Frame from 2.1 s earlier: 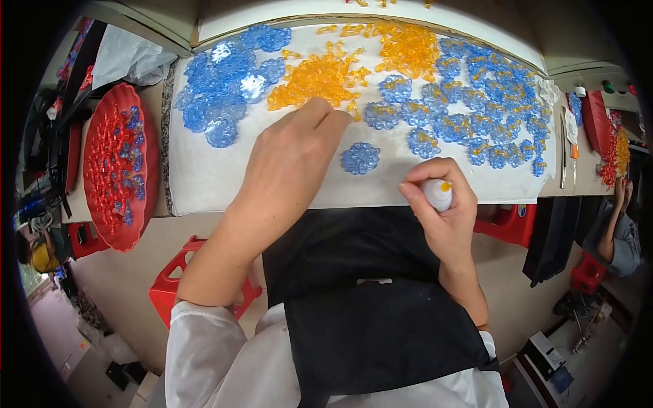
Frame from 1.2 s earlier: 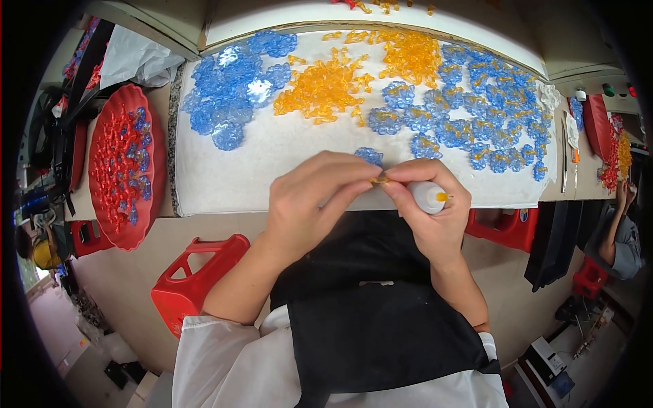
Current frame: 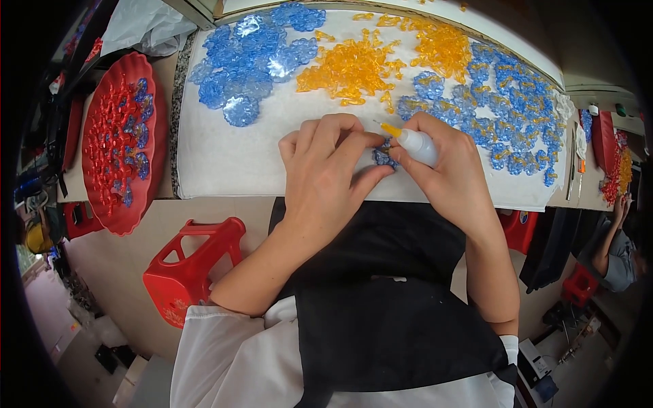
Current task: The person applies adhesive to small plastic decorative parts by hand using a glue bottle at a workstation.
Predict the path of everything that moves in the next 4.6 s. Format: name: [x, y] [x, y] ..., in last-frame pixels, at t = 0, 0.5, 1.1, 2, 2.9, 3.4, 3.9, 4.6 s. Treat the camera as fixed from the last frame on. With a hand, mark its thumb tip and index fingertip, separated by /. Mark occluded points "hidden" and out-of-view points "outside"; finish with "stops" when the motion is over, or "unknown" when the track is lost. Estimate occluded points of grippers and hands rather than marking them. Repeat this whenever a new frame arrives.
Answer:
glue bottle with yellow nozzle: [416, 145] [417, 149] [413, 141] [398, 140] [506, 189] [497, 188] [481, 186] [449, 182]
blue plastic flower: [386, 154] [387, 155] [388, 155] [386, 152] [425, 138] stops
blue plastic flower: [241, 110] [241, 110] [241, 110] [241, 110] [247, 107] [251, 106] [289, 123] [349, 154]
small orange plastic piece: [387, 146] [389, 146] hidden hidden hidden [426, 135] stops
left hand: [380, 171]/[375, 145] [383, 174]/[373, 147] [382, 171]/[374, 145] [378, 167]/[366, 146] [305, 122]/[294, 101] [250, 116]/[232, 90] [246, 124]/[241, 113] [348, 180]/[339, 143]
right hand: [401, 154]/[408, 143] [398, 152]/[412, 143] [399, 149]/[411, 137] [405, 150]/[407, 136] [483, 189]/[504, 158] [482, 195]/[497, 163] [468, 192]/[479, 158] [433, 195]/[456, 169]

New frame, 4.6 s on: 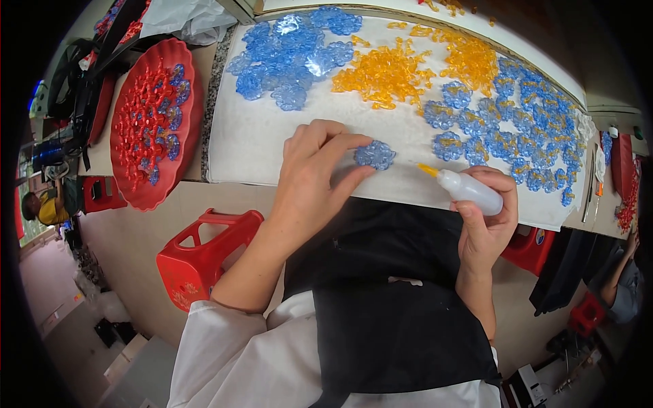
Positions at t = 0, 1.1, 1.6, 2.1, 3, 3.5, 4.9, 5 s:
glue bottle with yellow nozzle: [468, 191] hidden [451, 191] [449, 193] [484, 177] [500, 179] [432, 162] [432, 162]
blue plastic flower: [375, 155] [399, 163] [398, 161] [399, 162] [400, 163] [400, 163] [395, 164] [395, 165]
left hand: [372, 181]/[368, 144] [389, 178]/[389, 152] [388, 177]/[389, 150] unknown

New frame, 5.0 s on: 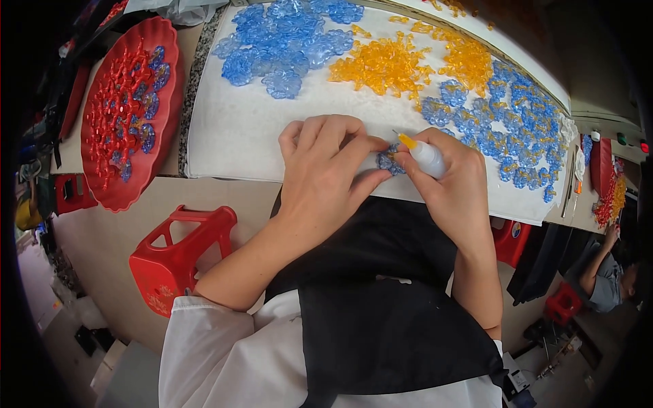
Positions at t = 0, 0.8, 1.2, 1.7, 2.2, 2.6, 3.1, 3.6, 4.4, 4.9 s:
glue bottle with yellow nozzle: [426, 158] [418, 157] [413, 152] [414, 150] [405, 149] [422, 155] [412, 155] [401, 153] [524, 220] [517, 215]
blue plastic flower: [391, 160] [388, 160] [388, 161] [390, 160] [386, 159] [390, 160] [390, 162] [388, 162] [434, 173] [435, 154]
small orange plastic piece: [393, 157] [390, 153] [390, 152] [391, 152] [390, 153] [389, 154] hidden hidden [436, 172] [436, 151]
left hand: [378, 175]/[378, 149] [378, 175]/[378, 149] [376, 173]/[375, 149] [382, 172]/[380, 146] [378, 170]/[372, 145] [379, 171]/[378, 144] [376, 173]/[374, 147] [374, 173]/[372, 148] [408, 183]/[426, 160] [417, 84]/[431, 67]
right hand: [401, 156]/[412, 150] [404, 162]/[414, 153] [399, 154]/[413, 148] [400, 154]/[414, 147] [404, 157]/[410, 148] [401, 152]/[418, 147] [403, 160]/[413, 152] [403, 157]/[413, 147] [505, 202]/[511, 195] [500, 200]/[507, 192]

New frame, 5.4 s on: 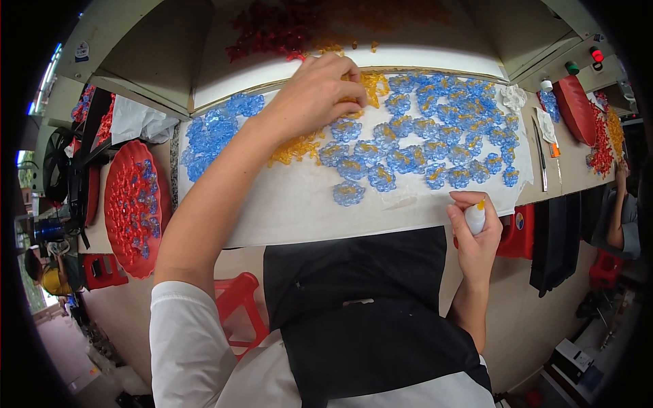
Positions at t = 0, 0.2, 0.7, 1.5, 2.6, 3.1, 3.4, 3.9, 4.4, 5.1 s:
glue bottle with yellow nozzle: [474, 218] [469, 215] [471, 217] [461, 219] [463, 224] [465, 225] [466, 224] [461, 234] stops
heap of orange plastic pieces: [367, 89] [360, 89] [329, 91] hidden [300, 98] stops
blue flower with orange stem: [346, 130] [346, 130] [346, 130] [346, 130] [346, 130] [346, 130] [346, 130] [364, 106] [373, 91] [373, 91]
left hand: [356, 111]/[356, 104] [346, 99]/[345, 90] [334, 92]/[335, 78] [371, 69]/[369, 49] [357, 210]/[351, 148] [321, 118]/[324, 113] [320, 162]/[321, 145] [345, 135]/[348, 123] [346, 194]/[356, 174] [393, 144]/[388, 118]
right hand: [450, 208]/[455, 199] [445, 207]/[450, 198] [446, 208]/[451, 197] [437, 211]/[443, 199] [438, 214]/[443, 205] [441, 216]/[447, 205] [442, 215]/[448, 206] [440, 223]/[446, 213] [440, 221]/[445, 210] [437, 225]/[444, 215]

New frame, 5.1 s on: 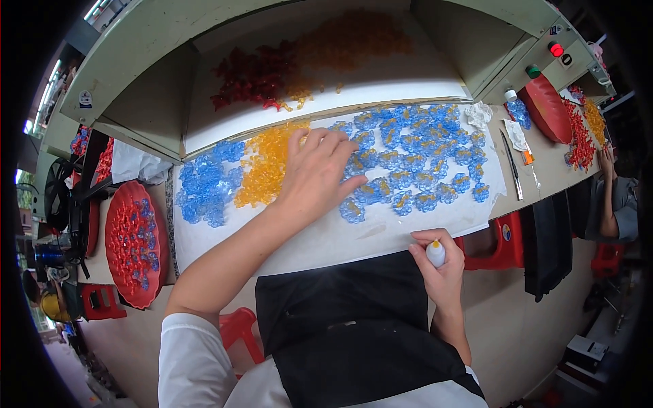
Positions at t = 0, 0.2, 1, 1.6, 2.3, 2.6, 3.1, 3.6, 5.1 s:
glue bottle with yellow nozzle: [436, 253] [440, 254] [426, 247] [401, 245] [407, 240] [426, 247] [361, 205] [399, 233] [398, 233]
blue plastic flower: hidden hidden hidden hidden [213, 218] [213, 218] [213, 218] [214, 212] [312, 239]
left hand: [362, 178]/[355, 154] [355, 173]/[348, 150] [329, 221]/[336, 200] [304, 238]/[314, 220] [301, 176]/[306, 161] [266, 188]/[269, 169] [202, 227]/[199, 216] [220, 221]/[209, 201] [313, 260]/[318, 231]
right hand: [411, 248]/[416, 237] [415, 247]/[421, 237] [405, 241]/[409, 225] [382, 244]/[383, 213] [388, 237]/[388, 215] [401, 246]/[401, 226] [358, 207]/[348, 188] [388, 240]/[388, 208] [395, 241]/[405, 218]

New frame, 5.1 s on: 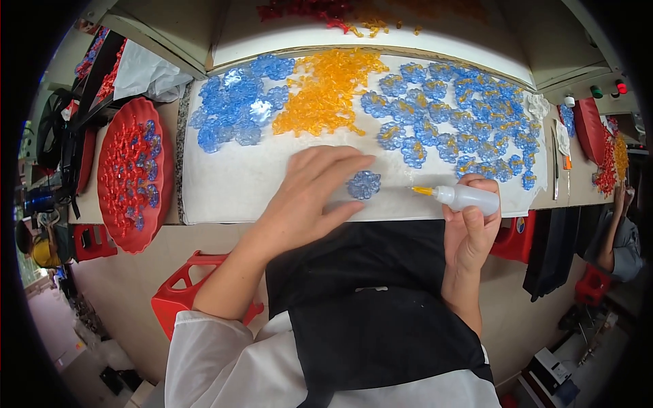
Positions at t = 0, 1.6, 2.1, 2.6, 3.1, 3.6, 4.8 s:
glue bottle with yellow nozzle: [465, 199] [419, 197] [418, 198] [419, 198] [428, 194] [443, 189] [463, 195]
right hand: [465, 207]/[472, 184] [398, 207]/[424, 190] [398, 208]/[424, 190] [399, 208]/[424, 190] [412, 203]/[437, 182] [422, 199]/[446, 180] [430, 197]/[435, 190]

